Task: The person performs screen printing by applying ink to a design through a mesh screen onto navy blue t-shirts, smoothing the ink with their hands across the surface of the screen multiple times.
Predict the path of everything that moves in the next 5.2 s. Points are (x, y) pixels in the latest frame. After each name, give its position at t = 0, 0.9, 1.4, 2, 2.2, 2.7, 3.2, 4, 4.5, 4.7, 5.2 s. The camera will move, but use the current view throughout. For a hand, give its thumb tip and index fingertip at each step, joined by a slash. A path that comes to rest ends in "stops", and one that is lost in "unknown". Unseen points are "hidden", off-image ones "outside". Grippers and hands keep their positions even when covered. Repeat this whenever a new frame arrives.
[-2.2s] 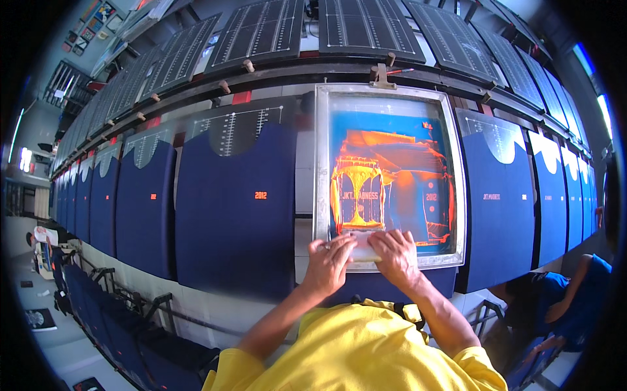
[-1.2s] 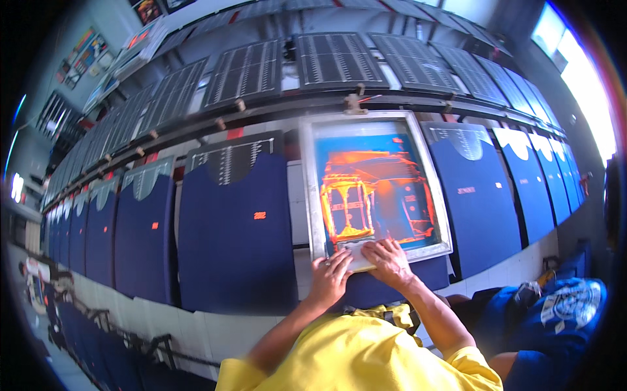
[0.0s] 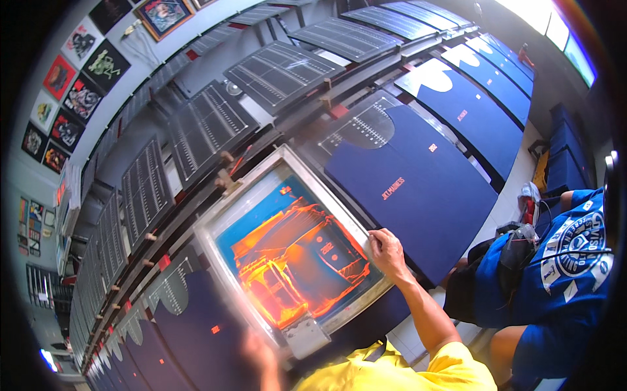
aluminium screen printing frame with blue mesh: (294, 250) (294, 250) (292, 249) (284, 268) (294, 249) (296, 249) (296, 245) (283, 253) (237, 302) (222, 312) (209, 313)
small metal squeegee: (306, 337) hidden hidden hidden hidden hidden hidden (318, 327) (269, 368) (249, 371) (231, 368)
left hand: (255, 333)/(250, 324) (250, 340)/(245, 337) (248, 344)/(243, 341) (248, 344)/(243, 340) (248, 346)/(242, 342) (248, 344)/(242, 340) (251, 341)/(249, 337) (258, 328)/(262, 326) (219, 361)/(219, 356) (209, 362)/(209, 358) (196, 356)/(196, 353)
right hand: (372, 238)/(370, 234) (370, 252)/(369, 241) (369, 254)/(368, 242) unknown

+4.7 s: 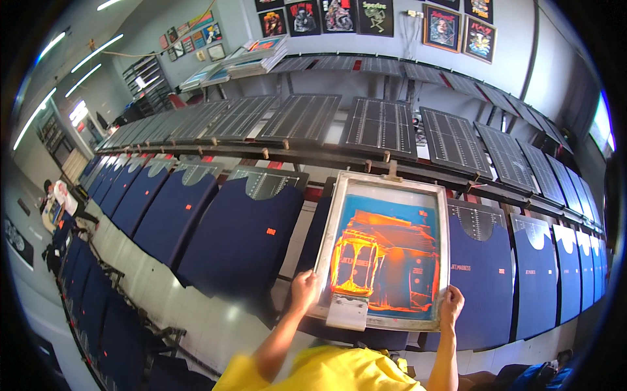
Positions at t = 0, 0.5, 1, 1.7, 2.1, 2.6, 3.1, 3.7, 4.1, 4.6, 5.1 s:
aluminium screen printing frame with blue mesh: (386, 251) (372, 242) (367, 241) (368, 241) (367, 240) (366, 243) (354, 238) (357, 236) (360, 237) (366, 238) (367, 241)
small metal squeegee: (348, 312) (330, 296) (327, 293) (327, 293) (327, 292) (324, 292) (325, 293) (336, 280) (349, 236) (343, 244) (327, 285)
left hand: (315, 273)/(313, 271) (298, 258)/(297, 255) (298, 257)/(298, 256) (300, 257)/(301, 253) (298, 252)/(299, 249) (286, 301)/(287, 296) (318, 305)/(326, 306) (324, 302)/(332, 312) (323, 305)/(324, 317) (322, 305)/(324, 317) (307, 297)/(310, 296)
right hand: (449, 291)/(448, 286) (434, 280)/(434, 277) (430, 280)/(429, 277) (429, 277)/(427, 276) (429, 274)/(428, 270) (427, 279)/(429, 266) (344, 307)/(340, 290) (342, 290)/(339, 276) (352, 246)/(351, 234) (347, 252)/(346, 241) (335, 296)/(333, 281)

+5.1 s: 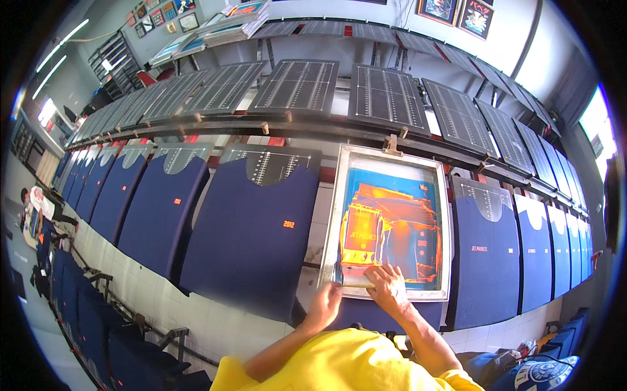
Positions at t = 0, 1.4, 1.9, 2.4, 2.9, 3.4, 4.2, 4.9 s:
aluminium screen printing frame with blue mesh: (390, 223) (390, 223) (390, 223) (390, 223) (390, 223) (390, 223) (393, 225) (275, 217)
small metal squeegee: (359, 277) (365, 235) (362, 250) (371, 230) (360, 283) (361, 285) (363, 289) (244, 276)
left hand: (343, 294)/(345, 291) (354, 238)/(358, 231) (351, 252)/(357, 243) (360, 230)/(365, 223) (352, 296)/(357, 285) (331, 265)/(320, 247) (335, 261)/(323, 244) (220, 246)/(215, 231)
right hand: (370, 288)/(369, 274) (375, 244)/(374, 235) (374, 256)/(371, 245) (381, 236)/(381, 227) (365, 300)/(369, 281) (428, 264)/(438, 256) (445, 263)/(451, 260) (343, 263)/(354, 259)

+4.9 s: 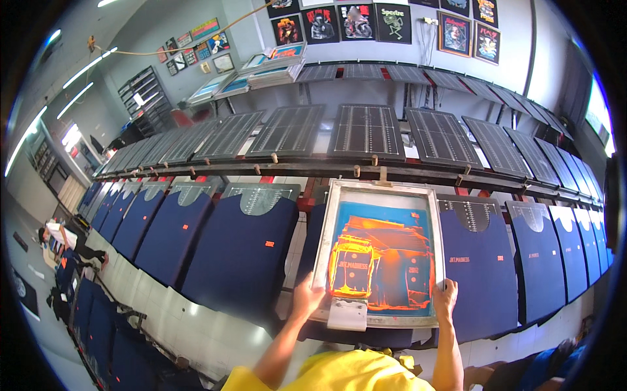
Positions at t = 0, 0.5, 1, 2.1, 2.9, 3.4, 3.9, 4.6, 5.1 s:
aluminium screen printing frame with blue mesh: (381, 254) (362, 246) (360, 245) (358, 245) (354, 243) (359, 244) stops
small metal squeegee: (347, 315) (330, 298) (329, 298) (324, 298) (336, 231) (333, 270) (325, 295) (325, 298) (330, 258)
left hand: (324, 288)/(313, 273) (306, 274)/(295, 261) (306, 274)/(297, 261) (294, 313)/(299, 315) (321, 309)/(326, 320) (325, 310)/(328, 319) (309, 298)/(312, 285) (311, 301)/(316, 289) (315, 260)/(322, 250)
right hand: (436, 287)/(443, 282) (416, 274)/(427, 270) (415, 276)/(425, 271) (332, 315)/(329, 297) (342, 237)/(342, 230) (340, 275)/(338, 265) (338, 301)/(331, 289) (337, 304)/(331, 291) (341, 261)/(339, 257)

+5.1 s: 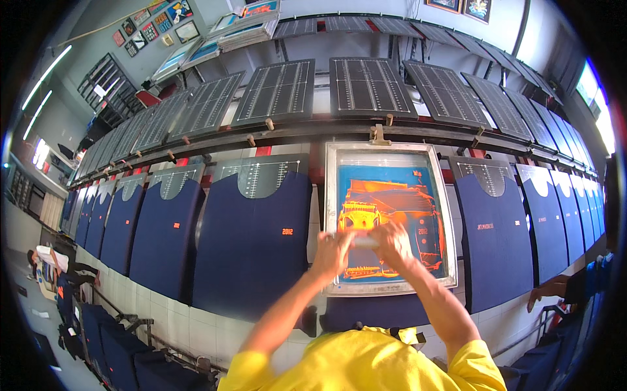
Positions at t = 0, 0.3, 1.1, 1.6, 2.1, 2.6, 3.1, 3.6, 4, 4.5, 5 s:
aluminium screen printing frame with blue mesh: (388, 217) (388, 217) (388, 217) (388, 217) (386, 219) (387, 217) (386, 217) (388, 216) (377, 218) (280, 232) (264, 218)
small metal squeegee: (362, 239) (362, 280) (365, 263) (365, 290) (365, 284) (363, 287) (362, 287) (367, 286) (347, 300) (244, 303) (223, 277)
left hand: (347, 245)/(355, 232) (352, 290)/(357, 276) (354, 270)/(360, 257) (356, 300)/(360, 287) (336, 264)/(319, 252) (330, 262)/(316, 250) (329, 262)/(314, 250) (336, 257)/(320, 245) (316, 266)/(301, 253) (223, 269)/(224, 263) (213, 246)/(211, 239)
right hand: (375, 241)/(373, 237) (378, 283)/(373, 275) (381, 267)/(376, 256) (369, 302)/(375, 279) (443, 247)/(451, 243) (443, 247)/(447, 244) (444, 248)/(447, 245) (450, 243)/(449, 243) (449, 251)/(449, 246) (361, 262)/(361, 255) (333, 246)/(333, 245)

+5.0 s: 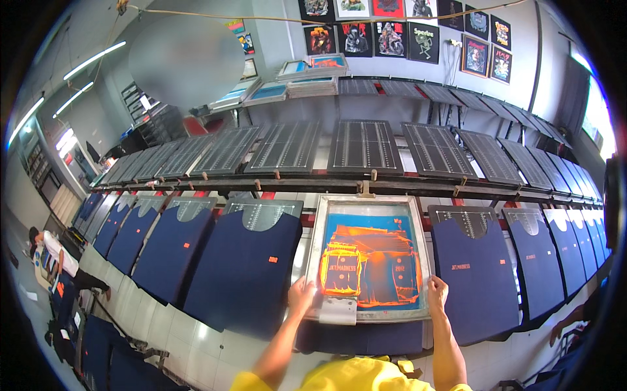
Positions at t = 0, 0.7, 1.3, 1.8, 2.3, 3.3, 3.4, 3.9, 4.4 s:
small metal squeegee: (338, 311) (336, 308) (334, 310) (334, 310) (334, 310) (345, 239) (346, 236) (340, 302) (336, 310)
left hand: (311, 283)/(304, 276) (310, 281)/(307, 276) (297, 279)/(297, 277) (282, 281)/(283, 275) (275, 285)/(282, 283) (335, 321)/(339, 332) (335, 322)/(339, 332) (334, 323)/(337, 332) (304, 315)/(309, 321)
right hand: (430, 280)/(428, 280) (426, 281)/(432, 279) (421, 277)/(424, 277) (418, 282)/(424, 275) (378, 304)/(383, 291) (353, 246)/(352, 238) (353, 244)/(352, 237) (349, 315)/(346, 299) (352, 317)/(357, 300)

